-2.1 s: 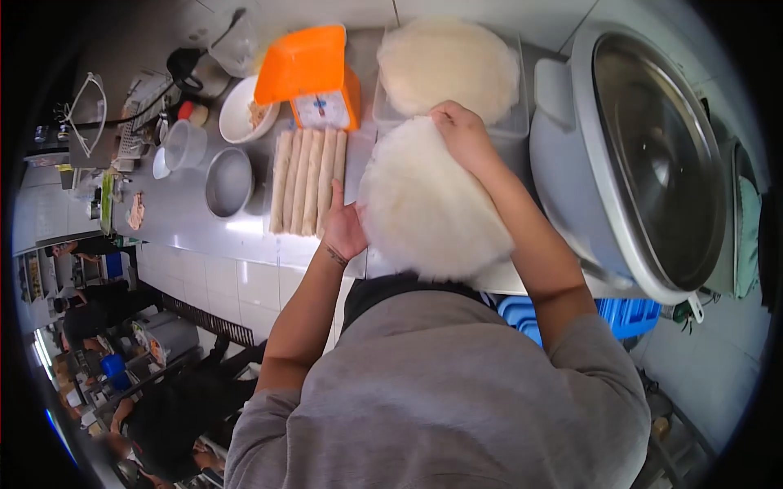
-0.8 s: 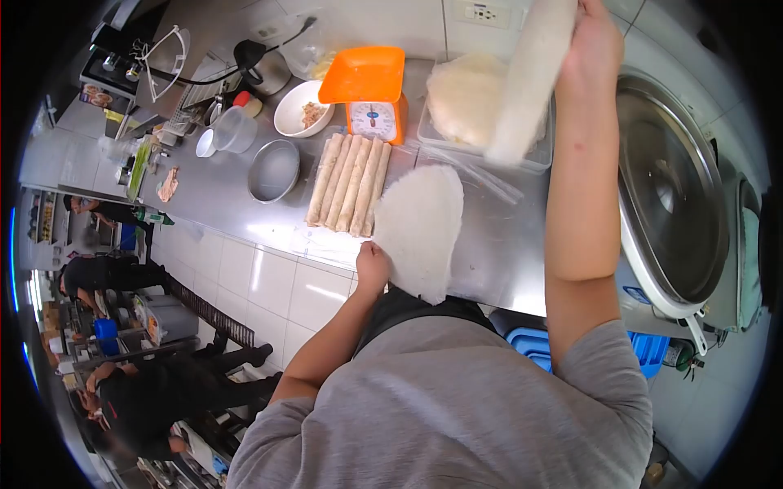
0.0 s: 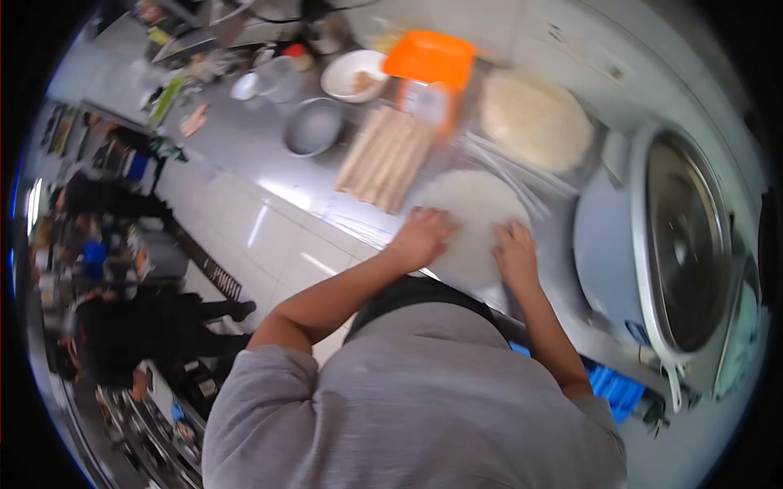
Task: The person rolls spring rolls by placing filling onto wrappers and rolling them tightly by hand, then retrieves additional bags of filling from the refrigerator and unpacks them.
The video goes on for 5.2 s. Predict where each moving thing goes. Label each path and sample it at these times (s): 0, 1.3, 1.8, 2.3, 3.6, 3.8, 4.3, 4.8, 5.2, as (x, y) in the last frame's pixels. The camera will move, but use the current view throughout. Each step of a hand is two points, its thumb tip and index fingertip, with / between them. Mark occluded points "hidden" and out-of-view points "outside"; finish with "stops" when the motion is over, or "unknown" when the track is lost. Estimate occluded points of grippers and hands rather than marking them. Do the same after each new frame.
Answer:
round white spring roll wrapper: (471, 226) (220, 181) hidden hidden hidden hidden hidden hidden hidden
left hand: (440, 246)/(455, 223) (221, 276)/(221, 275) (222, 306)/(223, 308) (166, 237)/(168, 240) (136, 199)/(138, 201) (135, 207)/(136, 209) (127, 166)/(129, 167) (129, 184)/(130, 183) (124, 153)/(126, 154)
right hand: (496, 252)/(499, 228) (205, 198)/(204, 194) (146, 191)/(147, 191) (204, 174)/(206, 175) (122, 158)/(122, 155) (95, 170)/(94, 171) (132, 143)/(134, 143) (107, 144)/(109, 140) (107, 126)/(109, 121)

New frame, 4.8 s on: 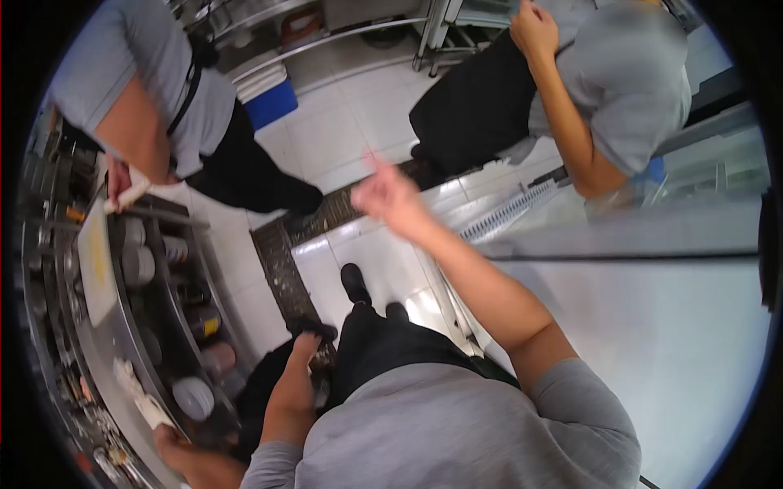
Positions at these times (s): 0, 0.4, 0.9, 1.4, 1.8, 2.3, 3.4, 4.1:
left hand: (320, 344)/(318, 336) (323, 177)/(316, 174) (285, 166)/(285, 177) (389, 12)/(389, 12) (392, 25)/(389, 30) (493, 13)/(489, 16) (535, 70)/(526, 68) (542, 75)/(537, 82)
right hand: (356, 200)/(364, 159) (405, 36)/(424, 20) (403, 6)/outside (485, 12)/(490, 17) outside outside outside outside

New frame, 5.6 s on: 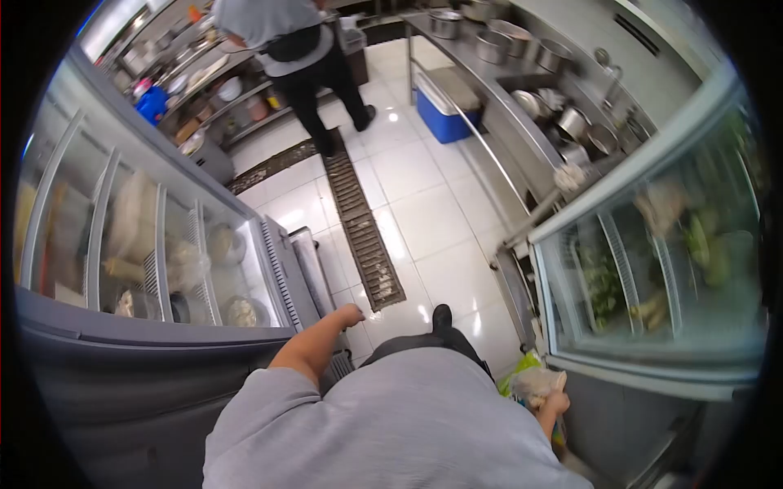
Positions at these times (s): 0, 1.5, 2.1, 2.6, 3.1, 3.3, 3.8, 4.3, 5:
clear plastic bag of filling: (533, 385) (343, 127) (261, 110) (197, 142) (132, 189) (112, 212) (72, 263) (59, 290) (60, 324)
labeled plastic bag of filling: hidden hidden hidden hidden (141, 189) (120, 213) (88, 266) (74, 323) (79, 340)
left hand: (361, 320)/(361, 314) (254, 156)/(255, 164) (195, 159)/(195, 163) (174, 211)/(177, 217) (125, 230)/(128, 235) (115, 243)/(124, 244) (83, 272)/(85, 264) (70, 321)/(73, 324) (69, 333)/(71, 337)
right hand: (553, 391)/(554, 398) (346, 119)/(347, 120) (267, 98)/(266, 98) (199, 135)/(202, 134) (133, 180)/(133, 179) (113, 210)/(112, 208) (76, 258)/(77, 258) (59, 289)/(57, 286) (59, 323)/(58, 321)

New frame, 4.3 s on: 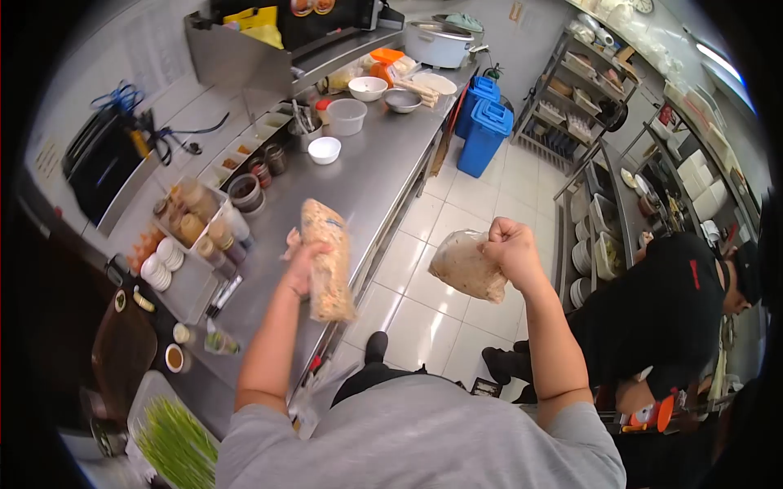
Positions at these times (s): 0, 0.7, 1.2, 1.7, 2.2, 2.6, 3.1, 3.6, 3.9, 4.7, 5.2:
clear plastic bag of filling: (469, 264) (433, 112) (399, 127) (399, 133) (406, 125) (401, 135) (406, 128) (413, 118) (408, 125) (413, 109) (417, 100)
labeled plastic bag of filling: (327, 260) (328, 210) stops
left hand: (327, 249)/(336, 240) (394, 144)/(387, 145) (395, 128)/(386, 129) (424, 125)/(415, 121) (431, 106)/(428, 107) (415, 127)/(411, 127) (430, 115)/(424, 112) (435, 99)/(432, 103) (434, 113)/(430, 116) (434, 98)/(431, 98) (433, 104)/(431, 102)
right hand: (485, 247)/(502, 249) (436, 110)/(444, 106) (411, 122)/(405, 106) (420, 121)/(414, 126) (428, 120)/(423, 123) (435, 118)/(438, 124) (429, 110)/(428, 113) (428, 101)/(425, 105) (428, 105)/(425, 107) (431, 104)/(425, 108) (425, 90)/(415, 100)

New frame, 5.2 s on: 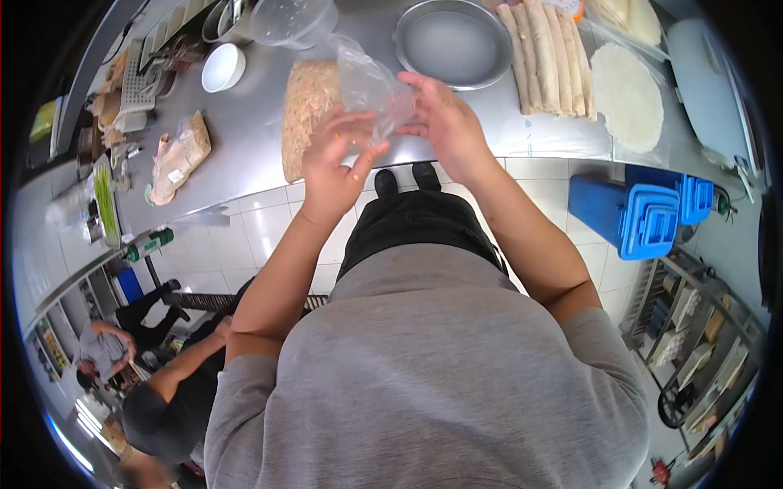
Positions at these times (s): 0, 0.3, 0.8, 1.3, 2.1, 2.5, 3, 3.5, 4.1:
clear plastic bag of filling: (330, 110) (329, 121) (332, 114) (282, 126) (227, 58) (527, 91) (641, 81) (584, 53) outside
left hand: (384, 144)/(373, 139) (389, 173)/(375, 166) (300, 66)/(306, 69) (277, 77)/(273, 54) unknown
right hand: (417, 90)/(400, 83) (417, 105)/(412, 106) (420, 113)/(415, 115) (347, 97)/(348, 97) (363, 58)/(300, 45) (559, 112)/(525, 77) (620, 88)/(590, 61) (620, 31)/(587, 1) outside

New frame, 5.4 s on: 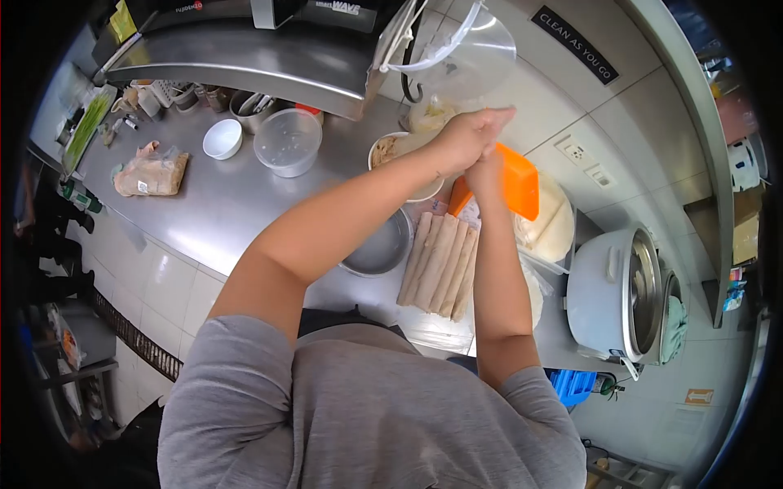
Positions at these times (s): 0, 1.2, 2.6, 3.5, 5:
clear plastic bag of filling: hidden (141, 249) (82, 274) (100, 258) (87, 331)
left hand: (495, 132)/(502, 109) (161, 318)/(123, 277) (100, 291)/(96, 282) (93, 254)/(94, 252) (86, 330)/(87, 325)
right hand: (465, 147)/(465, 141) (150, 255)/(152, 228) (80, 260)/(80, 260) (106, 255)/(108, 255) (87, 243)/(90, 247)

